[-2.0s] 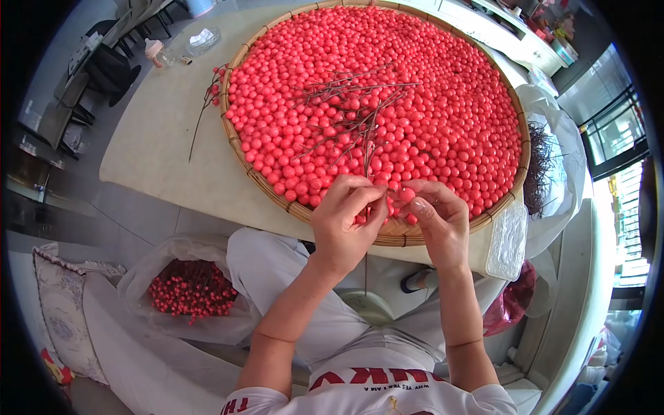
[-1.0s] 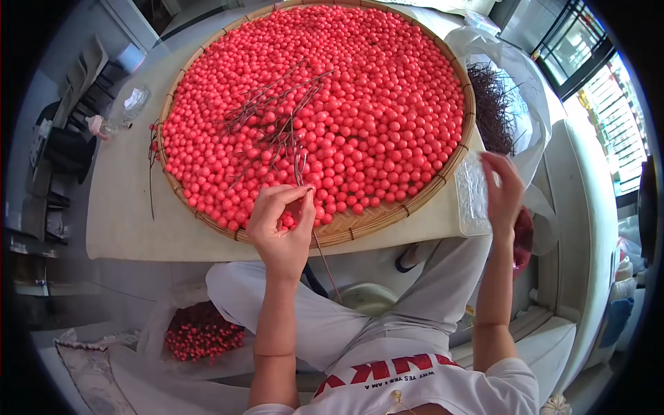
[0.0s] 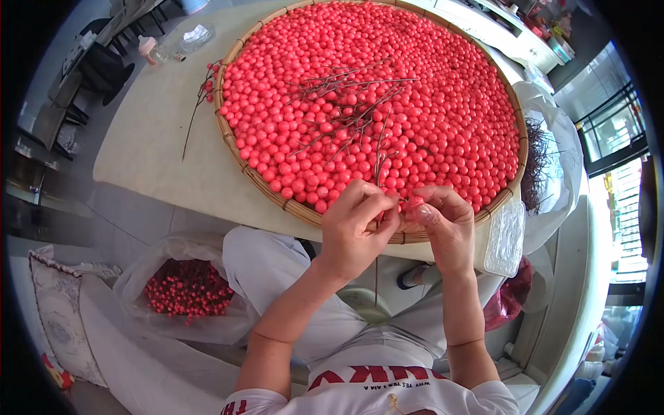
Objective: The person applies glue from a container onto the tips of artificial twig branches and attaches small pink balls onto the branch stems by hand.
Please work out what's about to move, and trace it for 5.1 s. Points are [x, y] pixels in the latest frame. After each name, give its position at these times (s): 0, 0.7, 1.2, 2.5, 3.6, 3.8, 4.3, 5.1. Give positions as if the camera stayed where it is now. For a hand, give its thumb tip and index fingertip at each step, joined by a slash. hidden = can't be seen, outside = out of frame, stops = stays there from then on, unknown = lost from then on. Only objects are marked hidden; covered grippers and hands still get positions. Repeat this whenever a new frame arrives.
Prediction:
brown twig branch with pink balls: [378, 207] [370, 212] [375, 213] [380, 199] [368, 198] [371, 199] stops
small pink ball: hidden hidden hidden [392, 246] [370, 250] [378, 253] [376, 258] [378, 263]
small pink ball: hidden hidden hidden hidden [402, 177] [398, 172] [400, 190] [399, 195]
left hand: [390, 207]/[394, 201] [392, 210]/[401, 205] [399, 213]/[408, 207] [371, 198]/[372, 181] [367, 200]/[377, 186] [370, 202]/[381, 188] [363, 199]/[373, 186] [376, 205]/[383, 192]
right hand: [416, 213]/[417, 193] [412, 221]/[418, 203] [411, 220]/[414, 206] [392, 253]/[401, 235] [409, 191]/[414, 173] [405, 184]/[411, 164] [407, 197]/[401, 183] [402, 201]/[400, 189]

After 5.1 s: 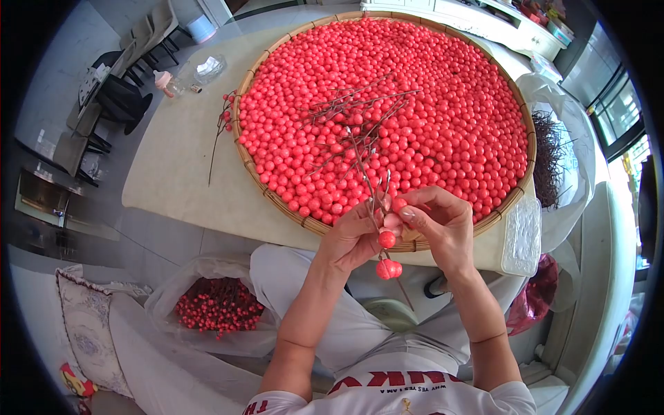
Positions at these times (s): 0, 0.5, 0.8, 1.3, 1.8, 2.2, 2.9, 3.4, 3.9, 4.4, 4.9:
brown twig branch with pink balls: [378, 216] [362, 209] [366, 209] [389, 207] [392, 214] [378, 212] [365, 212] [360, 216] [362, 222] stops
small pink ball: [386, 270] [373, 262] [381, 259] [423, 244] [422, 247] [401, 249] [362, 257] [346, 254] [339, 255] [348, 249] [337, 256]
small pink ball: [399, 205] [380, 194] [384, 194] hidden hidden hidden hidden hidden hidden hidden hidden
small pink ball: hidden hidden hidden [401, 208] [401, 210] [388, 211] [370, 215] [367, 218] [367, 227] stops
small pink ball: hidden hidden hidden hidden hidden hidden hidden [407, 180] [394, 188] [395, 195] hidden
left hand: [380, 216]/[387, 204] [360, 209]/[370, 190] [368, 206]/[372, 191] [377, 205]/[379, 189] [384, 209]/[386, 195] [375, 196]/[380, 186] [365, 197]/[370, 185] [362, 199]/[369, 192] [369, 204]/[377, 206] [370, 203]/[377, 207] [372, 201]/[378, 202]
right hand: [403, 211]/[400, 200] [414, 218]/[412, 208] [413, 209]/[413, 198] [407, 218]/[405, 197] [405, 219]/[403, 205] [396, 221]/[392, 209] [399, 209]/[398, 200] [402, 194]/[404, 188] [402, 201]/[397, 185] [405, 208]/[397, 191] [412, 209]/[406, 194]

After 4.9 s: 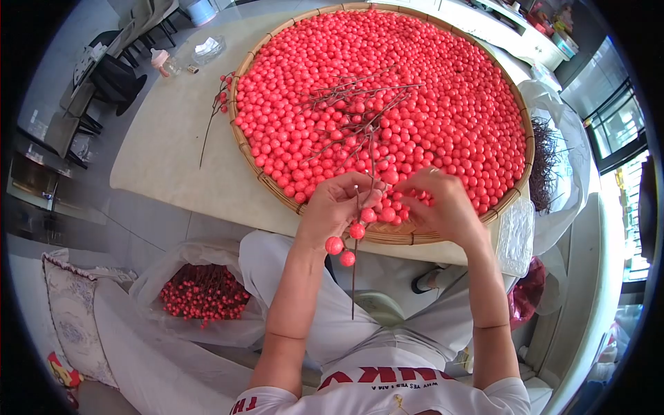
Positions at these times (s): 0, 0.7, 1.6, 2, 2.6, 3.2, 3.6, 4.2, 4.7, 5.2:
brown twig branch with pink balls: [363, 216] [365, 216] [369, 221] [368, 202] [365, 208] [369, 210] [372, 215] [380, 213] [374, 213] [375, 211]
small pink ball: [334, 246] [331, 244] [331, 239] [342, 226] [386, 220] [401, 231] [407, 240] [413, 236] [410, 241] [413, 248]
small pink ball: [368, 215] [369, 222] [373, 228] hidden hidden hidden hidden hidden hidden hidden
small pink ball: hidden [401, 190] [405, 205] [403, 180] hidden hidden hidden hidden hidden hidden
small pink ball: hidden hidden hidden hidden hidden [408, 178] [398, 184] [399, 185] [396, 190] [394, 196]
left hand: [373, 190]/[379, 191] [378, 199]/[387, 202] [383, 205]/[390, 211] [367, 188]/[374, 184] [362, 185]/[363, 178] [374, 192]/[377, 182] [382, 200]/[386, 191] [387, 199]/[390, 191] [373, 188]/[371, 175] [361, 192]/[366, 182]
right hand: [412, 201]/[407, 186] [408, 183]/[403, 171] [406, 200]/[401, 193] [405, 179]/[400, 167] [405, 215]/[401, 202] [411, 186]/[410, 174] [406, 192]/[401, 176] [408, 193]/[404, 178] [407, 196]/[402, 177] [409, 206]/[409, 196]

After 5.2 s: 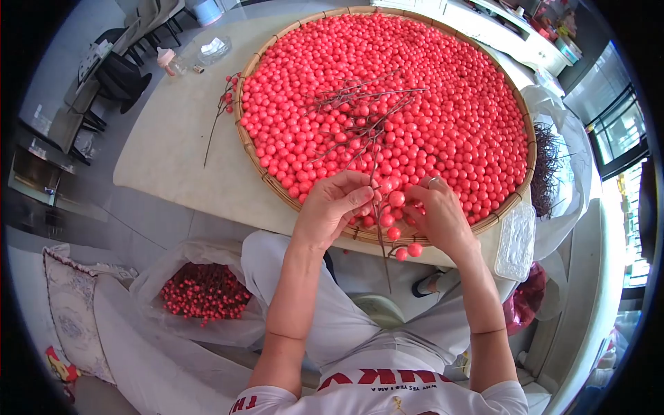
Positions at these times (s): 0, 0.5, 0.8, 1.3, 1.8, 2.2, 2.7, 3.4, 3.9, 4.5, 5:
brown twig branch with pink balls: [378, 213] [372, 222] [371, 217] [367, 219] [398, 222] [401, 227] [402, 231] [401, 232] [401, 233] [386, 229] [391, 230]
small pink ball: [415, 250] [371, 272] [370, 269] [369, 270] [421, 268] [432, 264] [431, 271] [427, 271] [431, 265] [397, 272] [383, 282]
small pink ball: hidden [451, 197] [543, 209] [530, 217] [504, 199] [431, 204] [427, 205] [421, 211] [414, 212] [390, 203] [394, 212]
left hand: [364, 194]/[369, 184] [357, 193]/[363, 187] [363, 195]/[361, 185] [358, 197]/[364, 185] [381, 204]/[386, 191] [395, 209]/[398, 200] [401, 213]/[405, 207] [402, 216]/[404, 210] [401, 213]/[403, 206] [381, 196]/[385, 193] [391, 204]/[397, 202]
right hand: [411, 209]/[411, 199] [456, 199]/[460, 188] [543, 212]/[544, 208] [531, 220]/[533, 217] [512, 203]/[504, 193] [435, 207]/[432, 193] [431, 209]/[428, 195] [425, 216]/[424, 201] [416, 219]/[416, 205] [419, 209]/[417, 201] [420, 198]/[418, 189]

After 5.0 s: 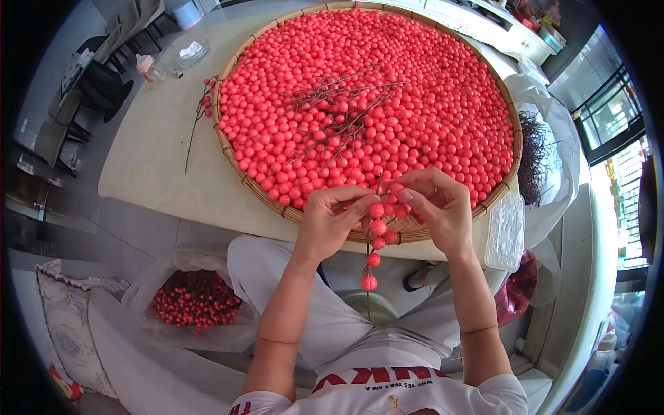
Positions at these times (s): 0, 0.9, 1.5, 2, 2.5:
brown twig branch with pink balls: [375, 228] [370, 230] [355, 232] [360, 237] [361, 239]
small pink ball: [369, 282] [362, 282] [350, 283] [365, 288] [365, 290]
small pink ball: [396, 190] [383, 195] hidden hidden hidden
small pink ball: hidden hidden [396, 182] [379, 188] [381, 193]
left hand: [373, 202]/[379, 199] [372, 194]/[377, 188] [363, 193]/[367, 188] [370, 201]/[372, 194] [373, 200]/[377, 197]
right hand: [403, 194]/[400, 184] [390, 201]/[385, 189] [397, 189]/[393, 182] [385, 189]/[381, 183] [391, 191]/[388, 187]

